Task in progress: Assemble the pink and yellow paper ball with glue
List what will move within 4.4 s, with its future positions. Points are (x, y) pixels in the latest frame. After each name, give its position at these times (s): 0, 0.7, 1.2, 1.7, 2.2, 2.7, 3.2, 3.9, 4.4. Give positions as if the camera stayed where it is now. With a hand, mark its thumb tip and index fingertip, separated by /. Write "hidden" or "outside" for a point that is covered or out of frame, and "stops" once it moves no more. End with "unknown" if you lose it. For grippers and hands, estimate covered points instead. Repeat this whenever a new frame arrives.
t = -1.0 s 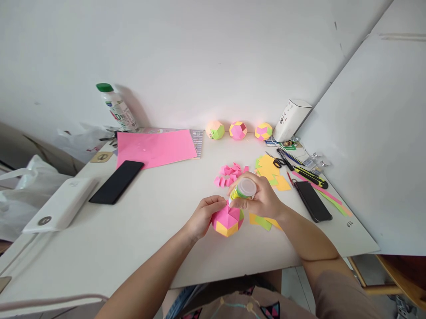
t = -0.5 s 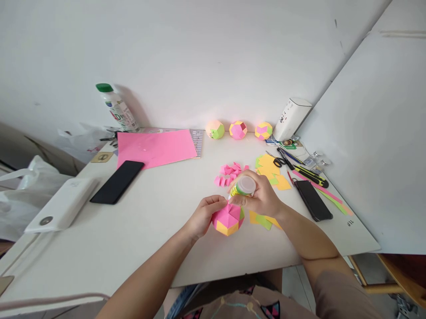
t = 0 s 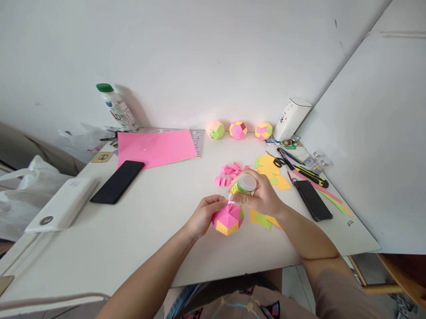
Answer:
partly assembled pink, yellow and green paper ball: (228, 219) (227, 216) (220, 221) (221, 220) (223, 224) (225, 218) (225, 215) (223, 217) (223, 218)
small glue bottle with yellow-green label: (242, 186) (249, 176) (247, 173) (245, 188) (250, 192) hidden hidden (249, 197) (249, 197)
left hand: (228, 202)/(226, 209) (223, 199)/(220, 208) (214, 201)/(208, 212) (216, 203)/(211, 213) (219, 205)/(214, 215) (223, 201)/(221, 211) (222, 201)/(222, 207) stops
right hand: (227, 203)/(239, 191) (249, 170)/(245, 171) (248, 167)/(253, 168) (247, 189)/(243, 187) (251, 198)/(251, 192) (229, 203)/(224, 202) (231, 205)/(229, 200) (234, 204)/(229, 203) (234, 204)/(226, 204)

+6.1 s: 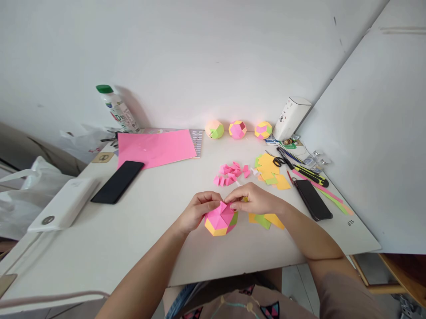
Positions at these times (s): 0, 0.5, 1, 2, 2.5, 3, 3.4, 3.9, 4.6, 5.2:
partly assembled pink, yellow and green paper ball: (221, 219) (221, 221) (222, 225) (224, 219) (225, 217) (227, 214) stops
small glue bottle with yellow-green label: (247, 197) (247, 197) (247, 197) (247, 197) (247, 197) (247, 197) (247, 197) (247, 197) (258, 186) (256, 194)
left hand: (220, 202)/(222, 209) (219, 202)/(221, 207) (218, 203)/(219, 208) (223, 208)/(224, 214) (223, 206)/(220, 213) (224, 198)/(226, 205) (223, 200)/(225, 203) (225, 206)/(219, 209) (225, 205)/(220, 209) (227, 211)/(220, 214)
right hand: (231, 207)/(222, 207) (232, 208)/(223, 207) (231, 211)/(222, 209) (229, 207)/(224, 207) (228, 204)/(224, 203) (228, 202)/(222, 200) (227, 199)/(223, 198) (234, 186)/(233, 188) (266, 193)/(252, 181) (262, 200)/(248, 194)

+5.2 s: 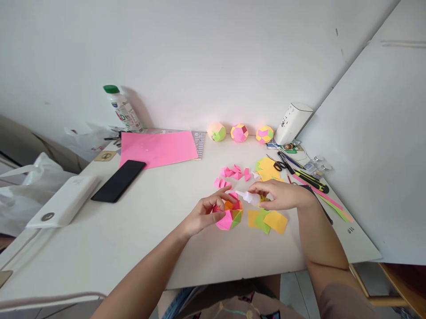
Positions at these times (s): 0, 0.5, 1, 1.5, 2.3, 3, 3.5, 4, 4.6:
partly assembled pink, yellow and green paper ball: (228, 215) (232, 220) (222, 207) (206, 188) (198, 222) (212, 209) (213, 214) (213, 216) (217, 219)
small glue bottle with yellow-green label: (256, 198) (254, 199) (256, 183) (265, 176) (221, 191) (236, 204) (235, 206) (247, 213) (251, 196)
left hand: (227, 214)/(220, 217) (229, 216)/(224, 220) (211, 193)/(216, 198) (195, 185)/(201, 174) (196, 210)/(192, 213) (205, 199)/(203, 203) (208, 201)/(205, 207) (209, 204)/(204, 210) (220, 208)/(214, 214)
right hand: (263, 205)/(248, 198) (260, 204)/(249, 198) (259, 191)/(249, 183) (267, 182)/(261, 171) (216, 191)/(219, 188) (234, 214)/(229, 197) (234, 216)/(227, 202) (246, 219)/(235, 203) (252, 206)/(250, 191)

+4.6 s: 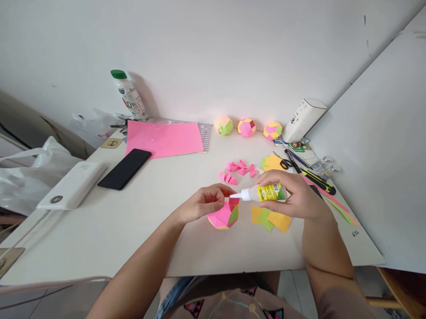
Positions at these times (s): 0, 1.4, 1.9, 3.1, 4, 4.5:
partly assembled pink, yellow and green paper ball: (223, 214) (230, 216) (231, 216) (231, 219) (238, 223) (236, 221)
small glue bottle with yellow-green label: (262, 193) (258, 207) (258, 206) (265, 203) (276, 193) (273, 193)
left hand: (226, 203)/(219, 208) (231, 212)/(229, 216) (232, 211)/(230, 217) (230, 215)/(227, 219) (225, 224)/(226, 225) (225, 221)/(224, 223)
right hand: (261, 203)/(259, 187) (253, 216)/(253, 205) (253, 216)/(253, 204) (266, 211)/(267, 194) (269, 196)/(277, 186) (265, 196)/(273, 184)

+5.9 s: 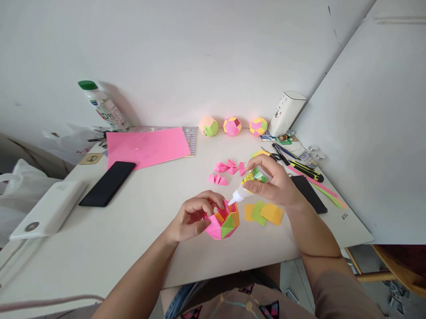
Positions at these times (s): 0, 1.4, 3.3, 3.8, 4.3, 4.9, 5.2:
partly assembled pink, yellow and green paper ball: (222, 221) (220, 215) (212, 205) (209, 186) (210, 190) stops
small glue bottle with yellow-green label: (249, 185) (250, 173) (243, 173) stops
small folded pink paper piece: hidden hidden (227, 204) (225, 194) (225, 195) (228, 179) (228, 181)
left hand: (212, 221)/(211, 222) (212, 215)/(210, 217) (214, 198)/(211, 204) (198, 184)/(200, 171) (210, 190)/(206, 175) (213, 193)/(208, 177) (212, 193)/(208, 177)
right hand: (243, 183)/(249, 174) (246, 177)/(258, 172) (231, 204)/(234, 204) (229, 196)/(230, 196) (228, 195)/(229, 193) (229, 179)/(233, 180) (229, 180)/(233, 182)

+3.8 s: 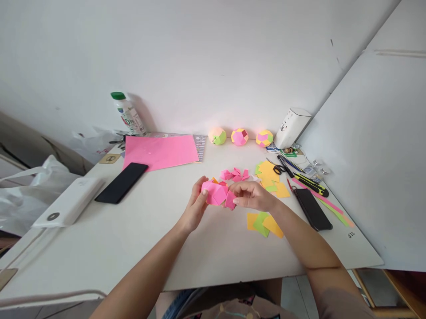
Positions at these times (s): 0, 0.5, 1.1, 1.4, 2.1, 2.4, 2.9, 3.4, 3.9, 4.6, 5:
partly assembled pink, yellow and green paper ball: (215, 192) (216, 196) (217, 196) (217, 196) (217, 196) (218, 196) (219, 197) (219, 199) (221, 203) stops
small folded pink paper piece: (230, 200) (231, 201) (234, 186) (234, 188) (232, 191) (231, 191) (230, 194) (229, 197) (227, 201) stops
left hand: (205, 189)/(207, 177) (216, 196)/(213, 182) (218, 199)/(214, 183) (218, 199)/(215, 183) (218, 198)/(215, 183) (220, 198)/(215, 184) (221, 200)/(216, 185) (222, 201)/(218, 189) unknown
right hand: (234, 202)/(235, 203) (233, 201)/(234, 200) (235, 186)/(239, 188) (235, 187)/(238, 189) (234, 188)/(237, 190) (234, 189)/(237, 191) (232, 191)/(235, 193) (231, 194)/(235, 198) (227, 198)/(232, 201) (225, 200)/(231, 203) (224, 204)/(228, 206)

